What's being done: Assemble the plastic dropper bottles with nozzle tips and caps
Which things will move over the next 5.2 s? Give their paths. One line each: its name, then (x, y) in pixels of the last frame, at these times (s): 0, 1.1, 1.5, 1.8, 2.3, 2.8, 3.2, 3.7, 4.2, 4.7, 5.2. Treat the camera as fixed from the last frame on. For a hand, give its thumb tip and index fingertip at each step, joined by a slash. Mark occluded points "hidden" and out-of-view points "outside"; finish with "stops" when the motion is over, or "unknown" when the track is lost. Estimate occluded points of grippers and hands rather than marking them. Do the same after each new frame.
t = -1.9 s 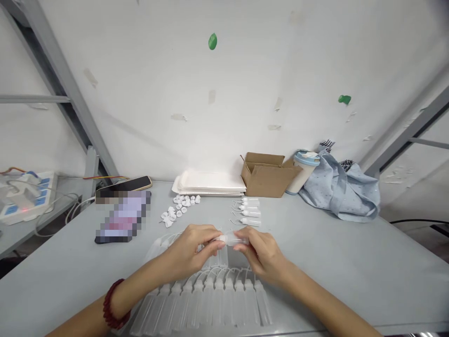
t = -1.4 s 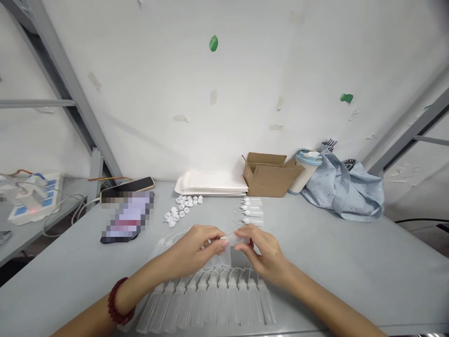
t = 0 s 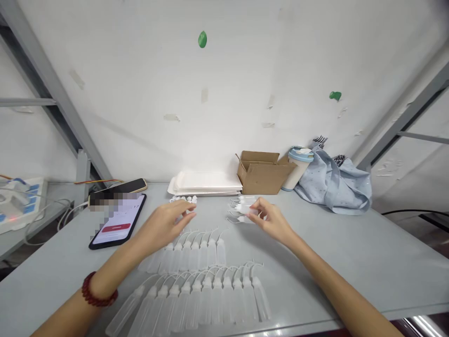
translucent dropper bottle: (251, 218) (250, 226) (244, 230) (248, 226) (248, 219) stops
translucent dropper bottle: (221, 251) (221, 251) (221, 251) (221, 251) (221, 251) (221, 252) (231, 244) (233, 235) (234, 229) (229, 236) (228, 239)
white nozzle tip cap: hidden hidden hidden hidden hidden (180, 217) (180, 217) (179, 216) (200, 222) (212, 225) (219, 239)
left hand: (195, 213)/(197, 210) (175, 219)/(180, 221) (177, 217)/(180, 222) (177, 218)/(180, 222) (176, 220)/(184, 218) (177, 220)/(181, 220) (181, 218)/(182, 221) (181, 217)/(179, 219) (202, 224)/(199, 225) (216, 229)/(216, 227) (222, 238)/(222, 242)
right hand: (246, 213)/(252, 214) (227, 254)/(217, 252) (238, 238)/(230, 234) (252, 230)/(243, 228) (245, 223)/(240, 220) (225, 258)/(218, 259) (232, 242)/(231, 250) (226, 248)/(230, 226) (235, 231)/(230, 228) (228, 242)/(219, 234) (228, 246)/(221, 237)

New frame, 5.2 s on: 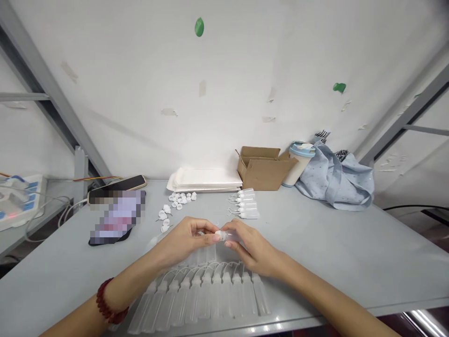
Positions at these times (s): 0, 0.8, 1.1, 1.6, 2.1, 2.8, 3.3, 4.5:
translucent dropper bottle: (227, 236) (228, 238) (228, 241) (226, 245) (227, 236) (227, 235) (229, 237) (229, 244)
white nozzle tip cap: (218, 235) (220, 238) (220, 239) (220, 243) (217, 236) (215, 237) (218, 240) (220, 245)
left hand: (222, 234)/(222, 239) (219, 235)/(218, 245) (219, 236)/(216, 252) (222, 240)/(217, 256) (218, 244)/(225, 232) (218, 238)/(211, 251) (222, 239)/(217, 257) (218, 249)/(209, 260)
right hand: (228, 242)/(221, 233) (226, 241)/(222, 236) (226, 242)/(224, 238) (227, 240)/(227, 242) (229, 243)/(224, 234) (233, 241)/(227, 233) (233, 240)/(227, 235) (227, 241)/(231, 243)

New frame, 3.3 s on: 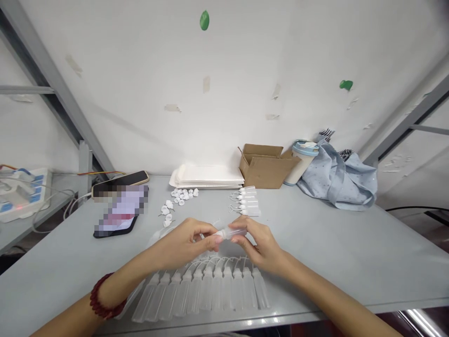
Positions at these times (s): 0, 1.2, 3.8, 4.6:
translucent dropper bottle: (230, 233) (231, 239) (252, 194) hidden
white nozzle tip cap: (220, 235) (221, 240) (243, 191) hidden
left hand: (224, 234)/(218, 252) (220, 244)/(211, 254) (148, 230)/(150, 235) (169, 221)/(157, 229)
right hand: (235, 236)/(229, 231) (229, 236)/(232, 239) (250, 197)/(250, 194) (251, 207)/(255, 216)

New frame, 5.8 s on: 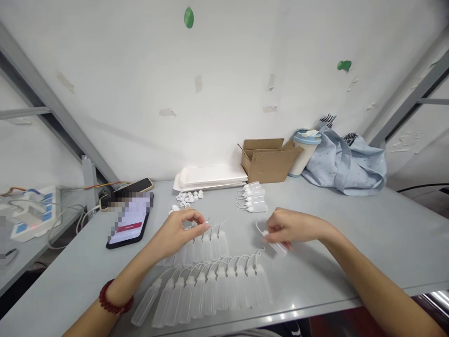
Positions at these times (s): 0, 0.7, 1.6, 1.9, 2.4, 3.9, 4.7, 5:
translucent dropper bottle: (276, 243) (243, 222) (243, 220) (243, 214) (242, 224) (239, 233) (235, 236) (232, 238)
white nozzle tip cap: (206, 224) (219, 220) (235, 217) (234, 214) (232, 222) (231, 234) (228, 238) (224, 239)
left hand: (210, 223)/(204, 229) (220, 218)/(220, 225) (238, 215)/(237, 218) (235, 212)/(236, 218) (231, 223)/(235, 225) (233, 237)/(227, 248) (224, 243)/(223, 252) (227, 240)/(223, 249)
right hand: (265, 240)/(284, 247) (236, 223)/(239, 225) (237, 227)/(239, 228) (242, 214)/(236, 222) (243, 213)/(239, 219) (241, 222)/(250, 237) (236, 225)/(240, 239) (234, 225)/(236, 239)

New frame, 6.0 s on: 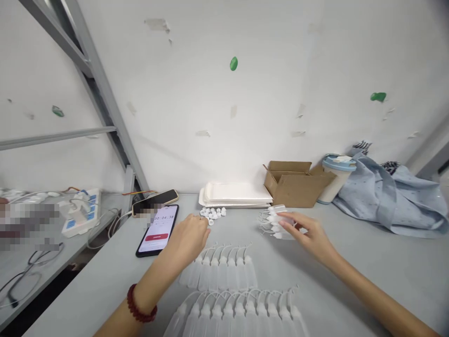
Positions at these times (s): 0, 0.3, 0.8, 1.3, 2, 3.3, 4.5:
translucent dropper bottle: (282, 220) (291, 218) (293, 222) hidden hidden hidden hidden
translucent dropper bottle: (299, 324) (299, 324) (299, 324) (303, 333) (294, 279) (271, 274) (273, 281)
white nozzle tip cap: (272, 218) (280, 216) (283, 221) hidden hidden hidden hidden
white nozzle tip cap: hidden hidden (204, 233) (207, 228) (207, 228) (262, 271) (262, 279)
left hand: (206, 229)/(203, 236) (203, 234)/(198, 243) (209, 232)/(199, 241) (210, 230)/(202, 239) (208, 229)/(210, 228) (270, 277)/(264, 280) (270, 282)/(256, 288)
right hand: (281, 221)/(276, 217) (285, 218)/(280, 214) (290, 222)/(288, 224) (309, 327)/outside (296, 281)/(316, 295) (284, 276)/(281, 283) (280, 283)/(280, 292)

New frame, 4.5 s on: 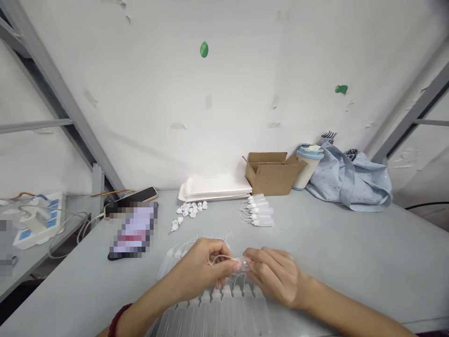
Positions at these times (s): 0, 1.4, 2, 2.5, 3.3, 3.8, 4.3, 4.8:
translucent dropper bottle: (246, 265) (246, 260) (245, 264) (255, 226) (267, 199) (261, 199) stops
white nozzle tip cap: (237, 265) (235, 258) (236, 263) (246, 225) (257, 199) (252, 200) stops
white nozzle tip cap: hidden hidden hidden hidden (180, 219) (180, 221) (180, 222) (200, 231)
left hand: (242, 266)/(230, 273) (235, 262)/(225, 281) (237, 261)/(226, 283) (209, 233)/(208, 234) (176, 226)/(178, 229) (177, 227)/(179, 229) (176, 227)/(178, 227) (201, 231)/(198, 235)
right hand: (251, 266)/(251, 274) (241, 269)/(249, 260) (249, 271)/(249, 268) (259, 223)/(261, 228) (270, 200)/(267, 197) (271, 196)/(266, 190) (274, 194)/(270, 194) (234, 250)/(245, 260)

